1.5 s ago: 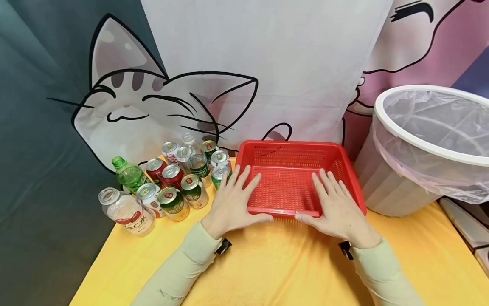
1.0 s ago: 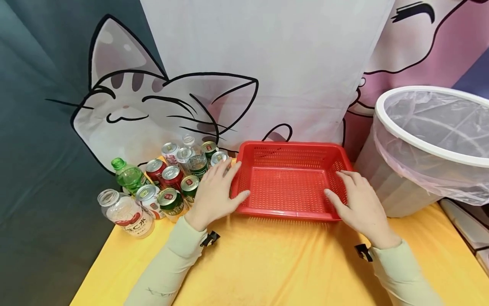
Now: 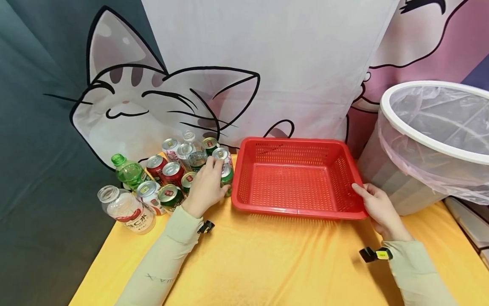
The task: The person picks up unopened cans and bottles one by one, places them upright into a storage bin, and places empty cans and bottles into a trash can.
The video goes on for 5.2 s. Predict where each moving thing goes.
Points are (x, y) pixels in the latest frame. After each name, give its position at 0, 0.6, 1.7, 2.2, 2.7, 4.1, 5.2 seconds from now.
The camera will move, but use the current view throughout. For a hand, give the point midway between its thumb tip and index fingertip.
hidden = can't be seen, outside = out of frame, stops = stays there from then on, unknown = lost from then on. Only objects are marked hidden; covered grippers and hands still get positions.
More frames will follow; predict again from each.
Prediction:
red plastic basket: (295, 178) (297, 189) (295, 212) stops
green can with silver top: (226, 176) (223, 178) (253, 160) (289, 170) (317, 184) (330, 186) (327, 188)
left hand: (225, 174) (222, 177) (253, 157) (293, 165) (321, 181) (331, 188) (262, 174)
right hand: (353, 188) (360, 202) (356, 210) (348, 195) stops

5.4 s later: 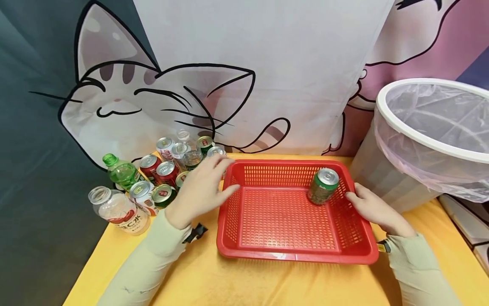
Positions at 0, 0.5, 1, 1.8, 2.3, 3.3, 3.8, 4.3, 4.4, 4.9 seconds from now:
dark green and pink can: (182, 180) (182, 180) (191, 193) (193, 193) (194, 193) (234, 169) (272, 175) (289, 182) (291, 184) (298, 187)
left hand: (236, 174) (194, 178) (189, 183) (192, 184) (194, 185) (237, 163) (276, 166) (295, 175) (298, 178) (305, 183)
right hand: (346, 194) (345, 195) (346, 200) stops

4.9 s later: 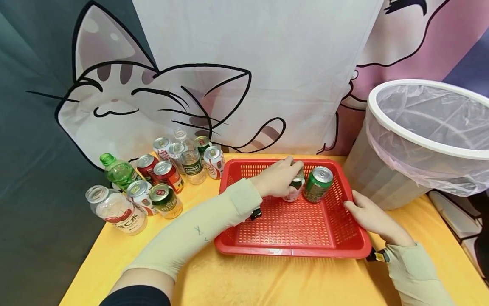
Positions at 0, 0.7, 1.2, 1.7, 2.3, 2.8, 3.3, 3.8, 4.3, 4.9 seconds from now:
left hand: (300, 181) (304, 180) (301, 182) (298, 179) (283, 171) (253, 171) (205, 179) (173, 192) (166, 199) (165, 198)

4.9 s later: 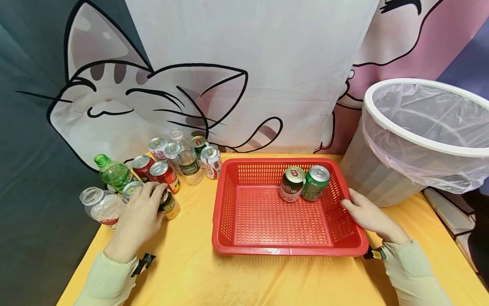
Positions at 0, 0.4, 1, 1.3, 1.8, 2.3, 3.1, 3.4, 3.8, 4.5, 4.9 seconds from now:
dark green and yellow can: (168, 202) (168, 203) (168, 202) (168, 203) (172, 203) (180, 194) (204, 172) (224, 169) (248, 168) (265, 177) (268, 183)
left hand: (162, 199) (165, 198) (163, 198) (166, 200) (170, 199) (177, 191) (206, 169) (225, 166) (250, 166) (267, 174) (269, 180)

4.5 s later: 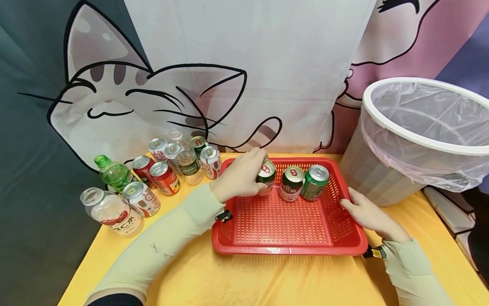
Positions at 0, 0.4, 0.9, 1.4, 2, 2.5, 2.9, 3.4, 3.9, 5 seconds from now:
left hand: (266, 174) (269, 180) (272, 180) (273, 182) (273, 172) (251, 167) (221, 167) (188, 166) (167, 167) (163, 172)

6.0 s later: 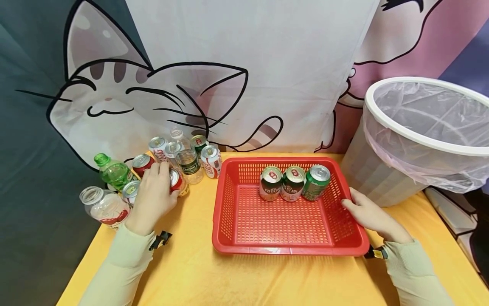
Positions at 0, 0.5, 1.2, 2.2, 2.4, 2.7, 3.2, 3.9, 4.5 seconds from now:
red and orange can: (178, 182) (187, 175) (217, 165) (244, 179) (245, 181) stops
left hand: (170, 180) (181, 171) (218, 161) (247, 175) stops

